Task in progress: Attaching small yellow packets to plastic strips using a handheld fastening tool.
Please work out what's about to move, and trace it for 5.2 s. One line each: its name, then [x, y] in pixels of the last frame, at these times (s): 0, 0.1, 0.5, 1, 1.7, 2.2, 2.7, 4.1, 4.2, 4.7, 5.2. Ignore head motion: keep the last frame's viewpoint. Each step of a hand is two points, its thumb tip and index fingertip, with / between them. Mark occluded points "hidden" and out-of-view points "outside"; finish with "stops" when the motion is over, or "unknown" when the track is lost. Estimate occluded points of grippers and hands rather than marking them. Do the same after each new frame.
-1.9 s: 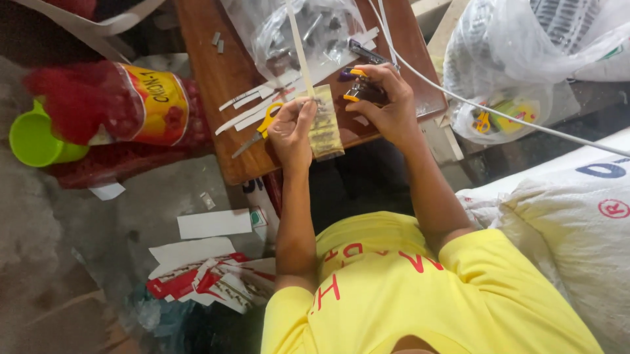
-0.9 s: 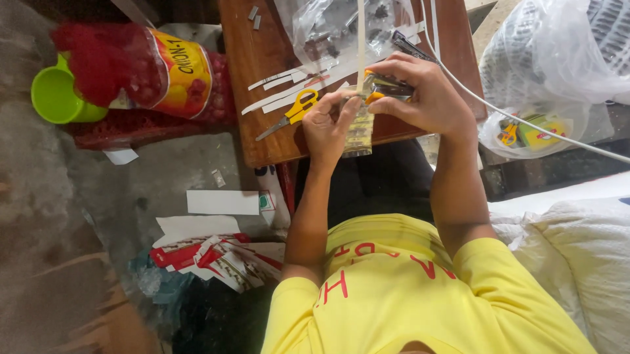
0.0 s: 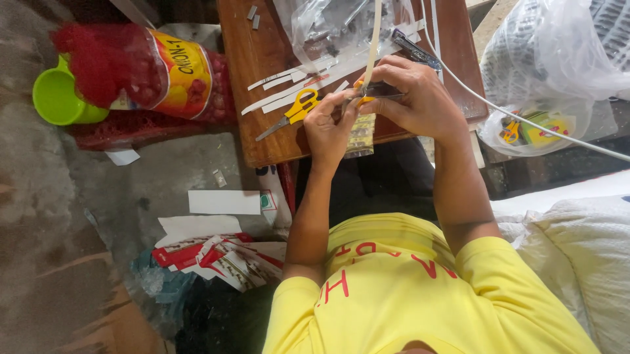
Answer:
long strip with attached yellow packets: [360, 113] [360, 113] [357, 114] [302, 104] [289, 103] [305, 106] [346, 93] [363, 104] [363, 103] [364, 107] [363, 109]
yellow and metal stapler: [378, 91] [378, 91] [376, 90] [380, 98] [396, 94] stops
small clear packet with dark contents: hidden hidden hidden hidden hidden [347, 48] [376, 42] [381, 58] [379, 63] [378, 71] [369, 80]
left hand: [358, 102]/[357, 89] [358, 102]/[357, 90] [357, 103]/[356, 91] [295, 105]/[293, 98] [278, 105]/[285, 93] [296, 105]/[295, 101] [336, 93]/[335, 91] [360, 93]/[354, 83] [360, 93]/[355, 83] [362, 96]/[358, 84] [362, 97]/[358, 87]
right hand: [358, 106]/[360, 87] [357, 105]/[363, 88] [355, 103]/[360, 85] [371, 116]/[365, 76] [311, 24]/[315, 27] [351, 35]/[344, 34] [367, 31]/[371, 0] [380, 46]/[388, 48] [380, 51]/[385, 53] [376, 63]/[376, 56] [367, 66]/[368, 64]

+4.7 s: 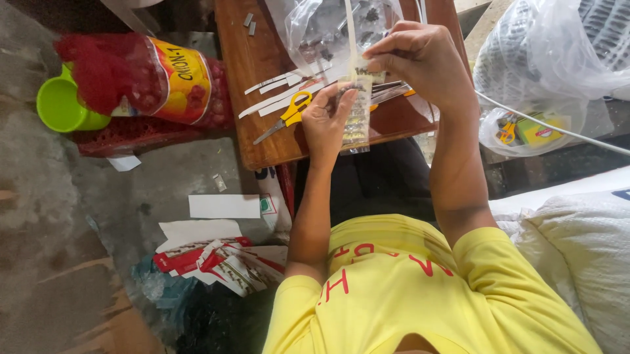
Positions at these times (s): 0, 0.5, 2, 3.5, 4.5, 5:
long strip with attached yellow packets: [356, 106] [356, 109] [354, 116] [351, 109] [360, 118] [359, 121]
yellow and metal stapler: [391, 93] [391, 93] [391, 93] [379, 99] stops
small clear packet with dark contents: [368, 71] [360, 80] [357, 91] [353, 85] hidden hidden
left hand: [354, 95]/[350, 84] [354, 97]/[351, 88] [348, 96]/[350, 87] [339, 97]/[343, 91] [359, 104]/[358, 94] [356, 105]/[356, 95]
right hand: [366, 63]/[366, 56] [358, 66]/[359, 64] [350, 80]/[357, 82] [376, 119]/[369, 80] [360, 114]/[365, 87] [357, 106]/[362, 92]

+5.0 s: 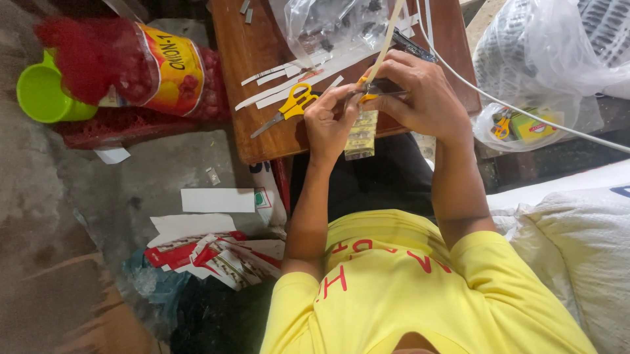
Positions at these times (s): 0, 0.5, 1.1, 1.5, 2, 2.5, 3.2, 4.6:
long strip with attached yellow packets: [362, 114] [363, 111] [297, 110] [302, 105] [307, 98] [306, 96] [310, 97] [320, 93]
left hand: [360, 98]/[360, 87] [360, 98]/[361, 88] [282, 103]/[286, 103] [290, 101]/[294, 97] [293, 94]/[291, 90] [294, 89]/[294, 89] [297, 91]/[298, 89] [306, 94]/[307, 90]
right hand: [364, 99]/[368, 84] [371, 104]/[377, 70] [367, 54]/[363, 32] [339, 43]/[314, 25] [321, 71]/[327, 56] [314, 69]/[308, 56] [319, 56]/[307, 46] [340, 58]/[330, 26]

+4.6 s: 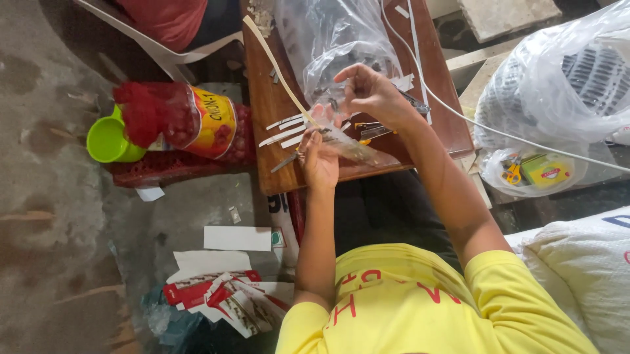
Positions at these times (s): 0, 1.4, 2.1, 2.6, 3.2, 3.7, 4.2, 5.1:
long strip with attached yellow packets: [330, 134] [330, 134] [333, 134] [333, 139] [334, 138] [356, 147] stops
small clear packet with dark contents: [340, 106] [333, 115] [359, 92] [347, 108] [354, 110] [379, 104] [359, 118] [354, 125]
left hand: [319, 135]/[319, 132] [310, 131]/[311, 127] [322, 134]/[321, 129] [317, 132]/[320, 127] [317, 132]/[321, 127] [347, 130]/[346, 126] [352, 133]/[352, 127] [349, 127]/[349, 122]
right hand: [345, 107]/[337, 85] [339, 115]/[322, 104] [344, 105]/[349, 86] [346, 99]/[352, 98] [355, 97]/[356, 105] [378, 87]/[382, 97] [351, 107]/[358, 108] [346, 113]/[355, 113]

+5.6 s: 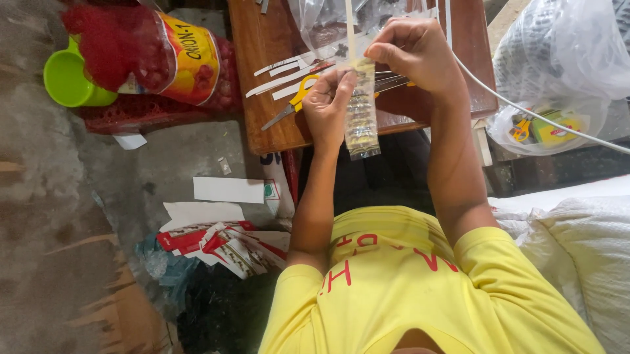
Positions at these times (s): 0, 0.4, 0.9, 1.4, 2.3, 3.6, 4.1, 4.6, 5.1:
long strip with attached yellow packets: [360, 103] [360, 103] [358, 98] [363, 103] [367, 111] [302, 102] [314, 104] [347, 102] [354, 105]
yellow and metal stapler: [392, 81] [392, 81] [389, 80] [405, 56] [390, 82] [403, 74] stops
small clear packet with dark contents: hidden hidden hidden hidden hidden hidden [345, 47] [365, 66] [365, 72]
left hand: [351, 76]/[352, 71] [352, 78]/[353, 72] [347, 78]/[348, 74] [357, 88]/[357, 81] [370, 92]/[370, 81] [284, 96]/[291, 86] [293, 92]/[296, 82] [332, 93]/[333, 83] [338, 89]/[340, 83]
right hand: [367, 48]/[370, 55] [365, 52]/[376, 58] [381, 96]/[377, 59] [401, 74]/[401, 41] [369, 97]/[376, 79] [363, 57]/[367, 35] [348, 39]/[349, 38] [365, 44]/[360, 46] [362, 57]/[363, 62]

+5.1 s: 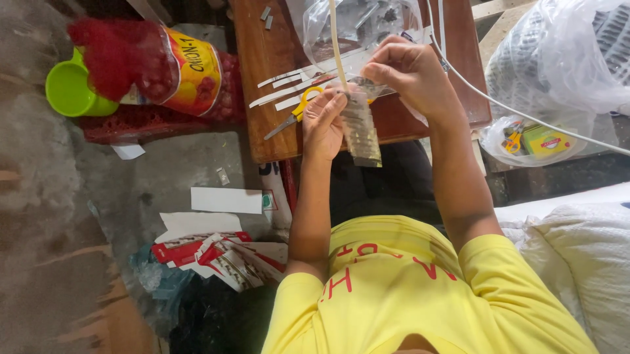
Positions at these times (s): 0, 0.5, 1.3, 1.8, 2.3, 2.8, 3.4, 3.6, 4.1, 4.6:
long strip with attached yellow packets: [356, 114] [362, 110] [365, 111] [365, 114] stops
small clear packet with dark contents: [366, 84] [391, 51] [389, 76] [376, 79] [378, 86] [374, 91] stops
left hand: [341, 99]/[343, 94] [352, 96]/[354, 94] [358, 95]/[360, 92] [361, 97]/[362, 92] [367, 100]/[366, 93] [370, 96]/[368, 88] [367, 95]/[367, 87] [363, 97]/[364, 90] stops
right hand: [364, 70]/[364, 75] [406, 48]/[402, 40] [386, 64]/[393, 65] [373, 69]/[375, 66] [373, 77]/[380, 78] [373, 80]/[379, 82] [368, 82]/[376, 79] [381, 71]/[383, 71] [379, 73]/[385, 77] [368, 75]/[375, 78]

